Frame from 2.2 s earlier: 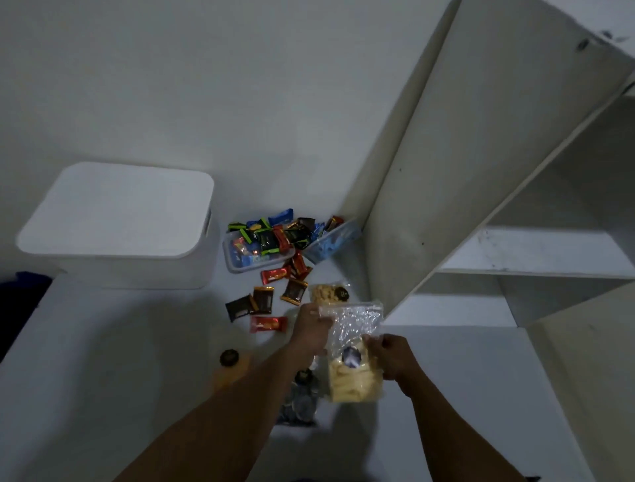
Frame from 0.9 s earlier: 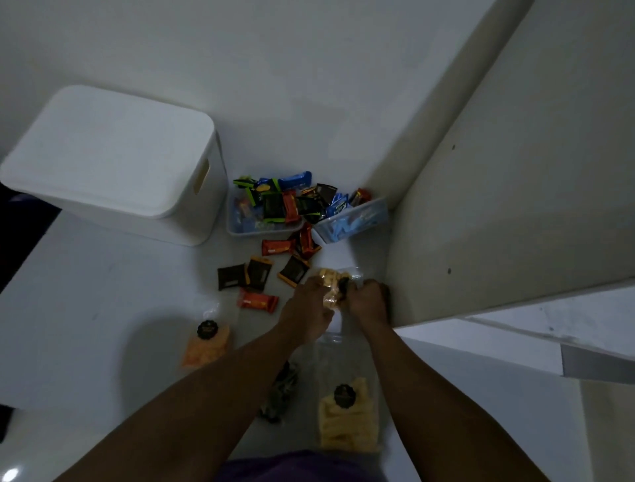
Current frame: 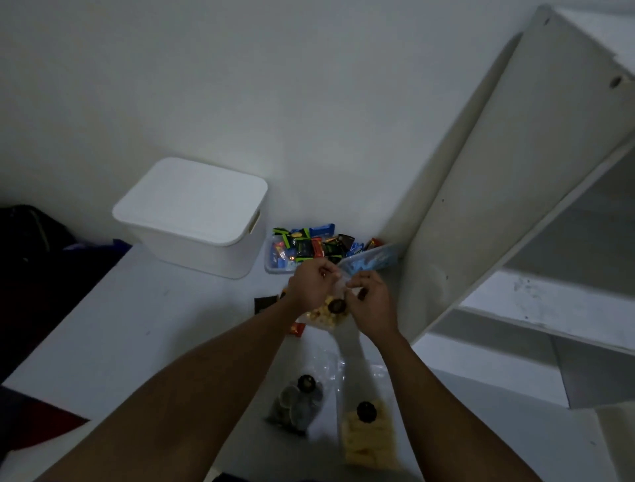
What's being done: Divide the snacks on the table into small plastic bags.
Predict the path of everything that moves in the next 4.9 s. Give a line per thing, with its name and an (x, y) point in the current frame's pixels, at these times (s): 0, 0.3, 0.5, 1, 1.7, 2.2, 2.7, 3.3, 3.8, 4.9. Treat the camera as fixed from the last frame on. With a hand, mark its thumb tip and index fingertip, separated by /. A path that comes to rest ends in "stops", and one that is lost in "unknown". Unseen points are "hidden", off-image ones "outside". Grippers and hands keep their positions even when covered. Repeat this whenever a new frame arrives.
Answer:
clear bag of small golden snacks: (330, 308) (302, 298) (281, 285) (246, 274) (247, 278) (224, 275) (209, 288) (210, 291) (202, 307) (139, 369)
left hand: (337, 273)/(338, 275) (308, 270)/(312, 273) (290, 264)/(291, 267) (265, 242)/(266, 248) (266, 246)/(265, 252) (255, 239)/(259, 246) (260, 246)/(260, 242) (260, 277)/(264, 248) (251, 287)/(257, 265) (237, 349)/(240, 346)
right hand: (344, 287)/(345, 286) (313, 272)/(310, 271) (297, 268)/(293, 274) (271, 251)/(269, 264) (303, 273)/(300, 289) (285, 268)/(284, 282) (268, 267)/(261, 272) (266, 287)/(268, 283) (268, 270)/(261, 276) (254, 335)/(253, 339)

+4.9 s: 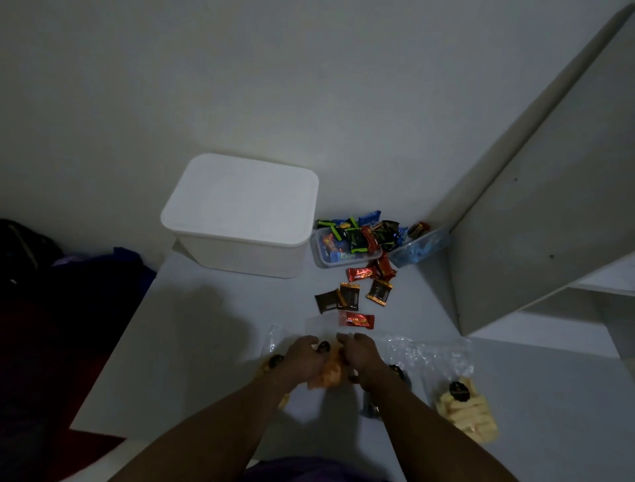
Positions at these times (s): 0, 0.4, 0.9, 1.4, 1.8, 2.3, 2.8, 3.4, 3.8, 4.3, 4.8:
clear bag of orange snacks: (327, 360) (330, 331) (335, 348) (336, 343) (338, 337) (333, 373) (335, 379) stops
clear bag of dark cookies: (393, 381) (393, 381) (393, 381) (393, 381) (393, 381) (393, 381) (395, 397) (390, 377) (390, 377) (392, 377) (398, 380)
left hand: (329, 352)/(328, 347) (324, 288)/(325, 304) (339, 329)/(344, 328) (331, 327)/(337, 324) (327, 313)/(328, 305) (334, 378)/(335, 362) (379, 416)/(376, 412) (382, 324)/(382, 323) (382, 343)/(385, 334) (381, 335)/(386, 333) (382, 338)/(383, 328)
right hand: (340, 335)/(339, 339) (332, 330)/(330, 330) (344, 321)/(339, 322) (339, 339)/(340, 333) (334, 347)/(335, 332) (358, 354)/(353, 351) (396, 378)/(408, 384) (368, 360)/(376, 360) (384, 322)/(383, 334) (385, 319)/(380, 331) (379, 348)/(383, 325)

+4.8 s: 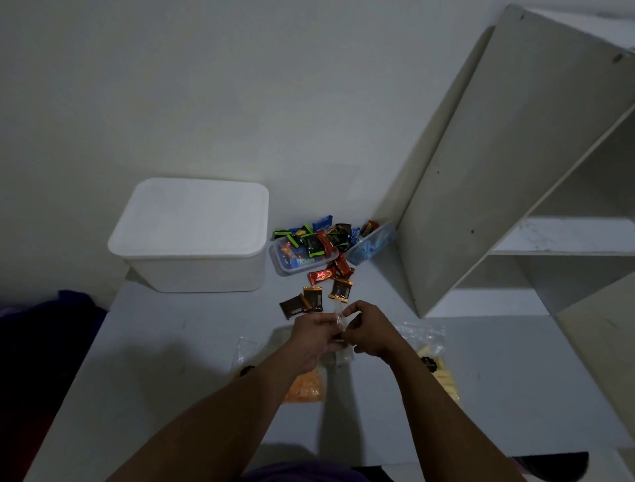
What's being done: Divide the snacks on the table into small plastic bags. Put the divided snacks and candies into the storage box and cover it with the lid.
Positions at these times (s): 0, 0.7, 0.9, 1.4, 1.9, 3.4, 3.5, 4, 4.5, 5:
clear bag of pale yellow snack sticks: (435, 368) (435, 368) (435, 368) (423, 365) (422, 347) (402, 294) (401, 297) (402, 349) (399, 366) (410, 361)
clear bag of dark cookies: (341, 341) (354, 340) (355, 353) (353, 372) stops
left hand: (343, 327)/(343, 318) (349, 312)/(342, 305) (352, 327)/(340, 310) (378, 357)/(372, 342) (407, 309)/(410, 318) (384, 272)/(386, 272) (381, 270)/(384, 270) (392, 315)/(397, 325) (392, 356)/(384, 345) (284, 253)/(271, 238)
right hand: (341, 337)/(343, 315) (357, 349)/(353, 339) (376, 340)/(367, 342) (420, 335)/(423, 329) (418, 310)/(412, 302) (412, 285)/(401, 280) (409, 283)/(400, 277) (420, 305)/(412, 298) (411, 342)/(405, 328) (293, 285)/(304, 266)

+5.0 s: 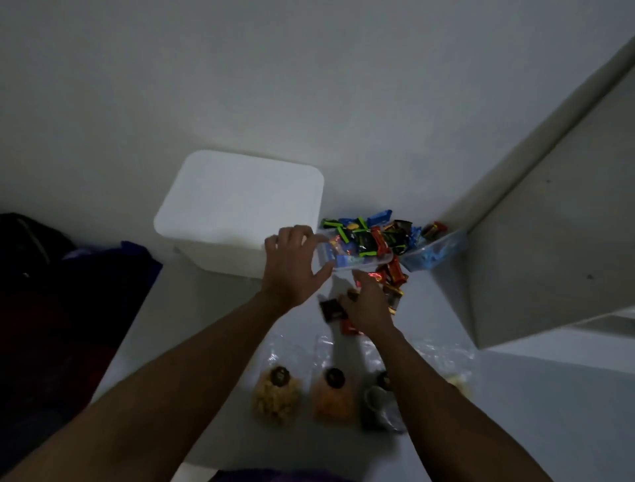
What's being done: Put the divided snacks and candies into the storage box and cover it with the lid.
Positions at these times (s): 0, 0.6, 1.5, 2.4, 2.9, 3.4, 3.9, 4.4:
clear bag of small golden snacks: (278, 388) (278, 388) (278, 388) (278, 388) (278, 388) (278, 388) (278, 388) (292, 371)
white storage box lid: (241, 199) (241, 197) (226, 178) (149, 231) (160, 377) (162, 373) (176, 364) (176, 364)
left hand: (332, 262)/(320, 240) (284, 241)/(288, 213) (260, 215)/(241, 177) (148, 305)/(91, 275) (127, 435)/(98, 396) (159, 427)/(159, 407) (235, 399)/(234, 379) (307, 406)/(285, 366)
right hand: (337, 294)/(351, 272) (277, 260)/(298, 226) (271, 186)/(276, 172) (200, 308)/(232, 225) (190, 450)/(244, 383) (215, 430)/(233, 408) (288, 401)/(290, 396) (316, 393)/(344, 360)

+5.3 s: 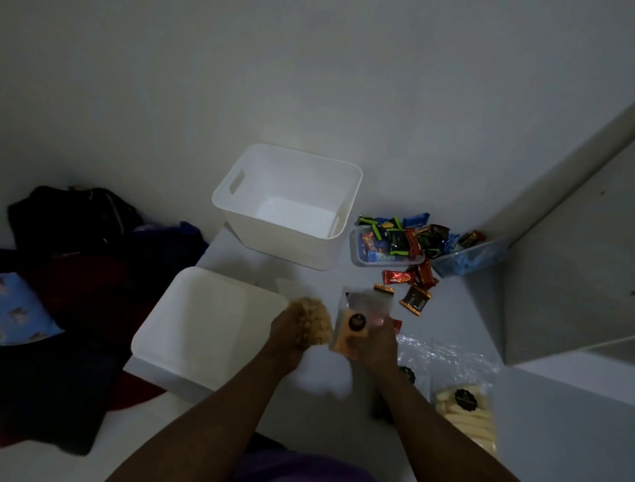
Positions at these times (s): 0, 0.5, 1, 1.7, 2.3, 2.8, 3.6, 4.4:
clear bag of pale yellow snack sticks: (466, 408) (466, 408) (466, 408) (466, 408) (463, 407) (461, 406) (482, 341) (335, 165)
clear bag of small golden snacks: (310, 318) (306, 177) (314, 197) (324, 203) (323, 215) hidden hidden hidden
clear bag of orange snacks: (356, 324) (363, 186) (329, 212) (342, 212) (332, 211) stops
clear bag of dark cookies: (397, 390) (397, 390) (397, 390) (397, 390) (397, 390) (408, 389) (435, 345) (281, 179)
left hand: (313, 308)/(319, 314) (305, 173)/(304, 168) (320, 205)/(314, 212) (324, 201)/(329, 204) (383, 240)/(385, 232) (428, 399)/(401, 369) (450, 390)/(445, 350) (287, 155)/(290, 160)
right hand: (345, 339)/(366, 321) (367, 184)/(368, 182) (322, 201)/(315, 201) (341, 177)/(347, 181) (414, 259)/(408, 268) (464, 395)/(500, 402) (481, 343)/(494, 343) (341, 160)/(349, 165)

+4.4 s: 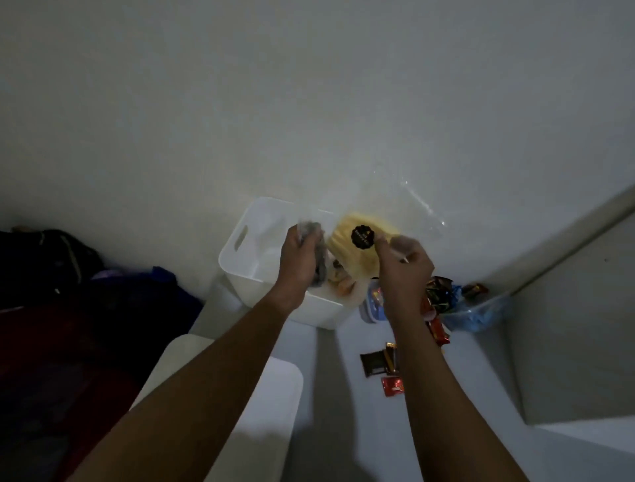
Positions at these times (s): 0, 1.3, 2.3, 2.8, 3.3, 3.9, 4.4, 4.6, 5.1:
clear bag of pale yellow snack sticks: (369, 237) (349, 277) (355, 279) stops
clear bag of dark cookies: (314, 251) (324, 288) (332, 290) stops
clear container of blue and red candies: (375, 302) (375, 302) (375, 302) (410, 307) (404, 314) (412, 305) (377, 356) (350, 391) (343, 431)
clear container of light blue packets: (476, 313) (476, 313) (476, 313) (480, 312) (480, 312) (500, 305) (437, 320) (398, 354) (348, 405)
left hand: (317, 225)/(316, 228) (337, 277)/(329, 283) (433, 271)/(424, 255) (400, 305)/(387, 291) (412, 316)/(373, 295) (409, 301)/(405, 308) (359, 374)/(358, 379) (334, 415)/(336, 418) (328, 420)/(333, 429)
right hand: (381, 234)/(386, 238) (362, 272)/(359, 255) (454, 313)/(448, 316) (478, 312)/(495, 315) (469, 312)/(504, 316) (485, 327)/(533, 307) (473, 354)/(472, 330) (432, 393)/(423, 370) (380, 439)/(369, 433)

